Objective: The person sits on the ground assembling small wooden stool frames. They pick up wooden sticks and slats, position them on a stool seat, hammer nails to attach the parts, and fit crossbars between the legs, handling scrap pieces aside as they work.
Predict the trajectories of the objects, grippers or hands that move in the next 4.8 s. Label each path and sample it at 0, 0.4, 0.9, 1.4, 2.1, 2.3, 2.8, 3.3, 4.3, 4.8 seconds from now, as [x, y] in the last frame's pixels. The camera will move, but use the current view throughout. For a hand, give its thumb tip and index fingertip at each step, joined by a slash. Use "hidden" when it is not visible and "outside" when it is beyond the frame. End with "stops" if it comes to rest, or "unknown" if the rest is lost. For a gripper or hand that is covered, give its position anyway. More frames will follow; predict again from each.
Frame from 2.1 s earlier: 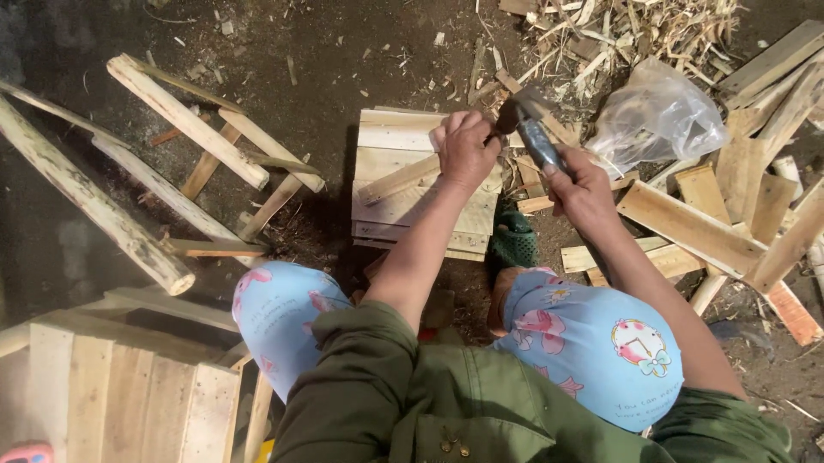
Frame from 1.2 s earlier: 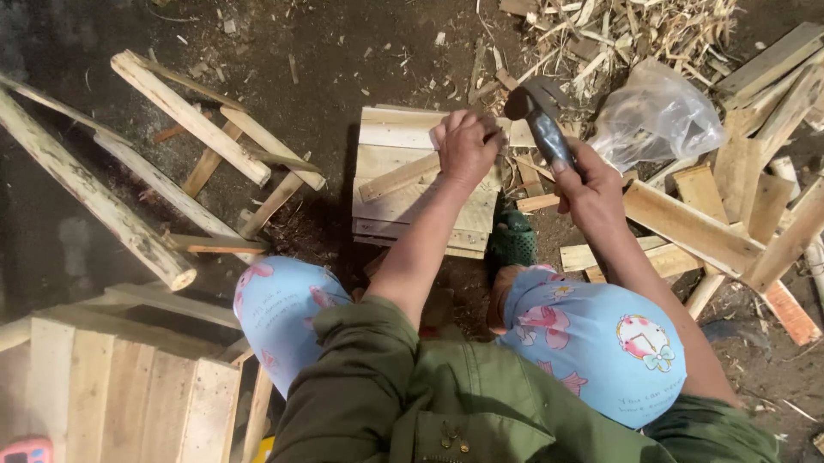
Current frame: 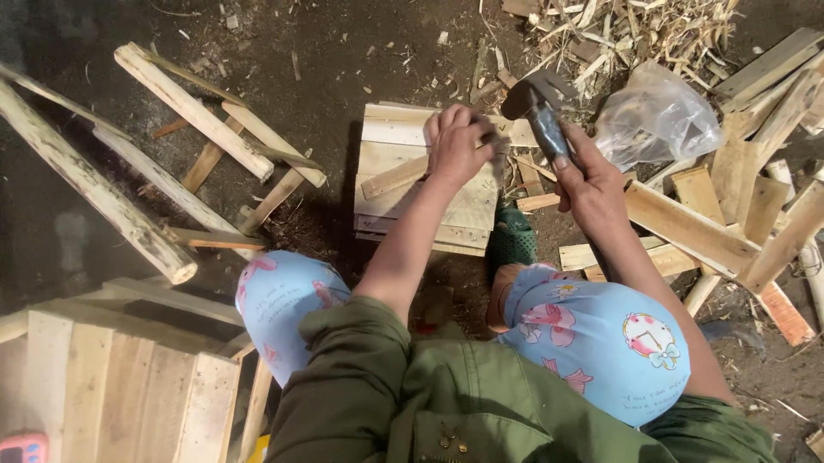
claw hammer: [552, 141] [555, 130] [541, 146] [557, 135] [561, 132] [541, 152] [553, 141] [616, 173] [542, 212] [541, 210]
short wooden stick: [424, 166] [425, 166] [426, 167] [425, 161] [426, 162] [427, 163] [427, 159] [429, 154] [469, 181] [488, 171]
left hand: [495, 146]/[491, 131] [497, 147]/[490, 133] [496, 146]/[488, 132] [497, 145]/[487, 132] [496, 144]/[488, 130] [497, 144]/[487, 131] [497, 142]/[487, 129] [494, 145]/[492, 119] [506, 152]/[490, 132] [517, 128]/[499, 117]
right hand: [558, 158]/[562, 125] [560, 150]/[565, 116] [547, 155]/[553, 126] [555, 148]/[560, 117] [560, 149]/[564, 120] [548, 158]/[551, 132] [551, 157]/[557, 127] [615, 194]/[631, 168] [544, 231]/[549, 204] [545, 230]/[550, 205]

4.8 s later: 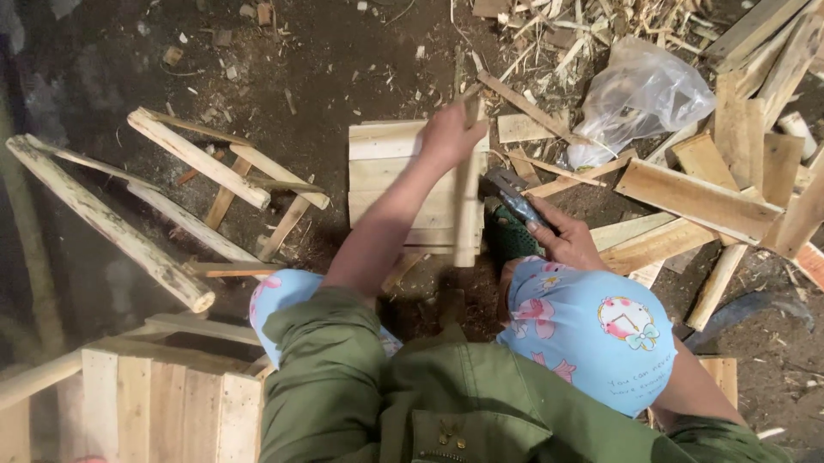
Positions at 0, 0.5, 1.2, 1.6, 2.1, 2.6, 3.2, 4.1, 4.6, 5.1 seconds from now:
claw hammer: [521, 208] [521, 211] [513, 127] [496, 112] [514, 97] [495, 125] [621, 292] [572, 263] stops
short wooden stick: [467, 180] [445, 142] [421, 169] [419, 167] [418, 167] [417, 171] [425, 162] stops
left hand: [486, 135]/[468, 129] [470, 134]/[463, 112] [467, 144]/[462, 125] [469, 144]/[461, 125] [467, 143]/[460, 124] [468, 142]/[457, 130] [467, 140]/[461, 119] [469, 144]/[455, 126] stops
right hand: [528, 226]/[530, 201] [527, 227]/[526, 201] [525, 140]/[525, 111] [510, 122]/[508, 97] [520, 111]/[522, 88] [513, 137]/[512, 114] [600, 282]/[609, 278] [621, 117]/[628, 120] [631, 122]/[633, 101] [648, 109]/[645, 94]

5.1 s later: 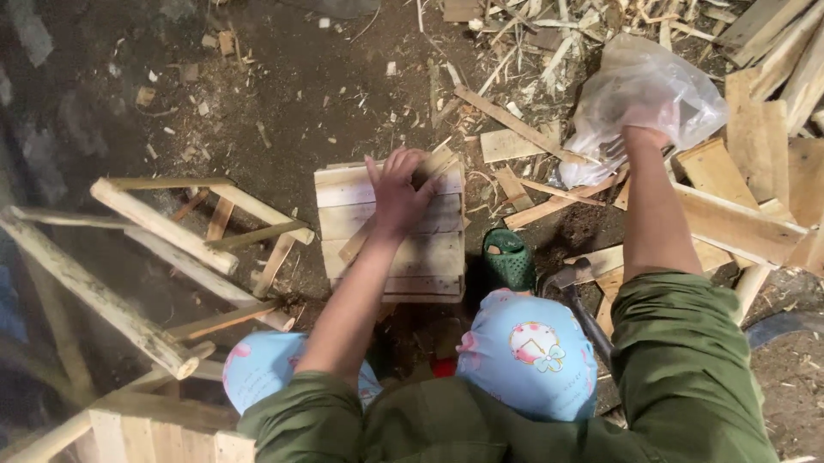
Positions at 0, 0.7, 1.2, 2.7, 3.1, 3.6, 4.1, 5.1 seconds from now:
small metal nail: hidden hidden hidden [467, 147] [460, 146] [450, 149] stops
left hand: [445, 181]/[432, 160] [375, 156]/[382, 138] [401, 222]/[390, 199] [460, 170]/[448, 138] [458, 164]/[448, 145] [457, 166]/[445, 146] [457, 166]/[447, 145] [454, 159]/[453, 156]
right hand: [667, 105]/[664, 86] [659, 123]/[647, 125] [645, 133]/[639, 130] [473, 147]/[477, 143] [464, 142]/[468, 139] [455, 148]/[458, 144] [457, 150]/[459, 146] [457, 153]/[458, 152]

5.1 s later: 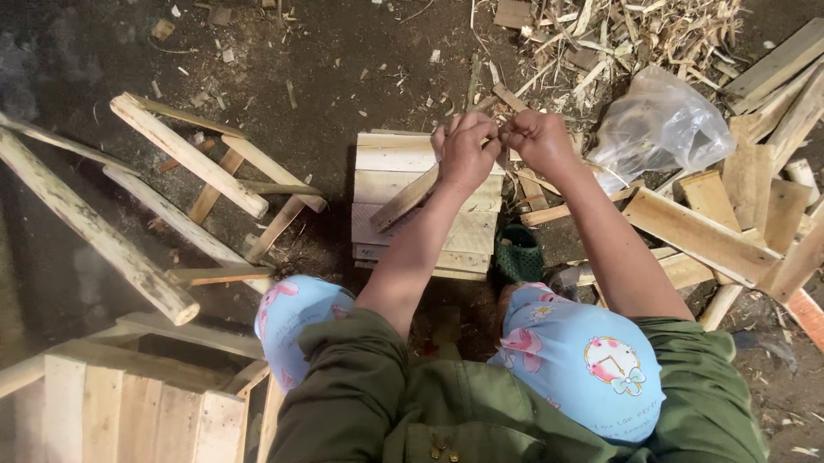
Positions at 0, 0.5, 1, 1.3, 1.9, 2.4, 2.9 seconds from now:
claw hammer: [566, 282] [566, 282] [566, 282] [566, 282] [578, 315] [618, 235] [546, 146]
right hand: [503, 138]/[504, 137] [502, 140]/[503, 135] [516, 148]/[517, 124] [648, 255]/[665, 232] [574, 325]/[587, 311] [604, 253]/[620, 227] [541, 162]/[550, 137]

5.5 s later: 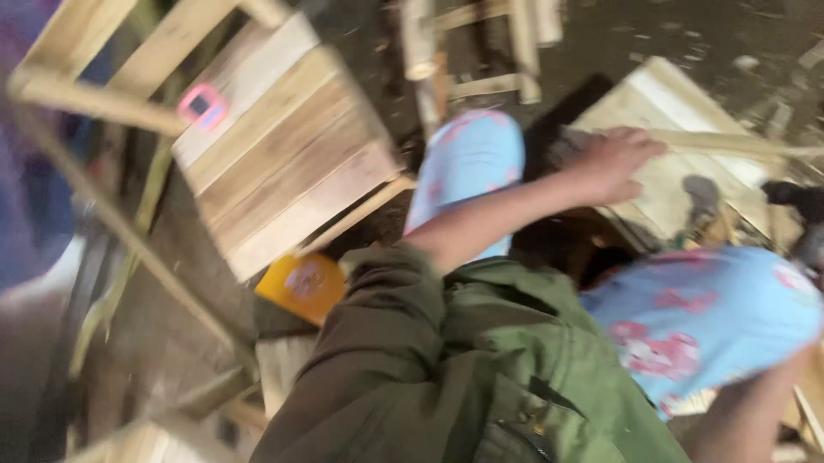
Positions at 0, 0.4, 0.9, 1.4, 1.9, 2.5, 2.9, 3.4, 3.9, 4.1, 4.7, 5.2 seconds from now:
claw hammer: [805, 231] outside [765, 234] [781, 225] [741, 224] [709, 331] [649, 344] [647, 346] [652, 345] [649, 346] [648, 347] [661, 346]
short wooden stick: [672, 143] [637, 173] [590, 179] [590, 177] [596, 174] [612, 169] [626, 175] [616, 176] [623, 172] [676, 154] [677, 163] [621, 176]
left hand: [629, 188]/[663, 147] [678, 182]/[697, 156] [671, 178]/[673, 169] [673, 177]/[660, 176] [673, 175]/[666, 172] [682, 175]/[717, 155] [699, 192]/[727, 180] [695, 188]/[706, 183] [681, 189]/[690, 168] [747, 148]/[740, 148] [746, 164]/[740, 165] [688, 190]/[696, 163]
right hand: [792, 281]/[803, 263] outside [764, 249]/[800, 225] [779, 239]/[810, 214] [738, 243]/[765, 222] [701, 336]/[730, 327] [641, 347]/[663, 346] [637, 348]/[660, 346] [641, 348]/[665, 345] [640, 349]/[662, 346] [638, 351]/[660, 347] [651, 351]/[672, 347]

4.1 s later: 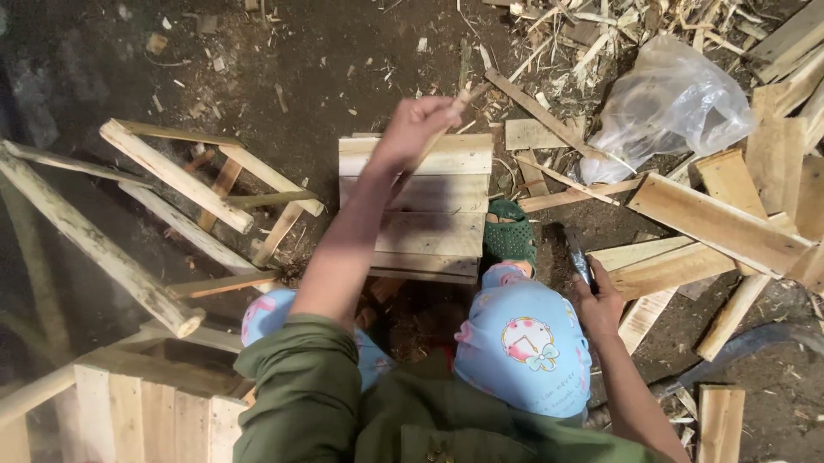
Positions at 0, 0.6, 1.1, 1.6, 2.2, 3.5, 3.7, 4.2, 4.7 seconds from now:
claw hammer: [582, 268] [583, 268] [586, 264] [544, 158] [531, 130] [533, 116] [507, 128] [509, 130] [522, 140]
short wooden stick: [422, 152] [426, 160] [427, 176] [424, 172] stops
left hand: [458, 112]/[462, 107] [466, 125]/[471, 122] [479, 146]/[467, 122] [476, 144]/[466, 123] [475, 143]/[461, 138] [473, 145]/[462, 126] stops
right hand: [577, 277]/[592, 259] [577, 278]/[592, 259] [581, 275]/[595, 257] [546, 174]/[553, 140] [532, 148]/[541, 111] [536, 134]/[542, 92] [520, 144]/[518, 111] [517, 143]/[510, 119] [522, 153]/[521, 121]

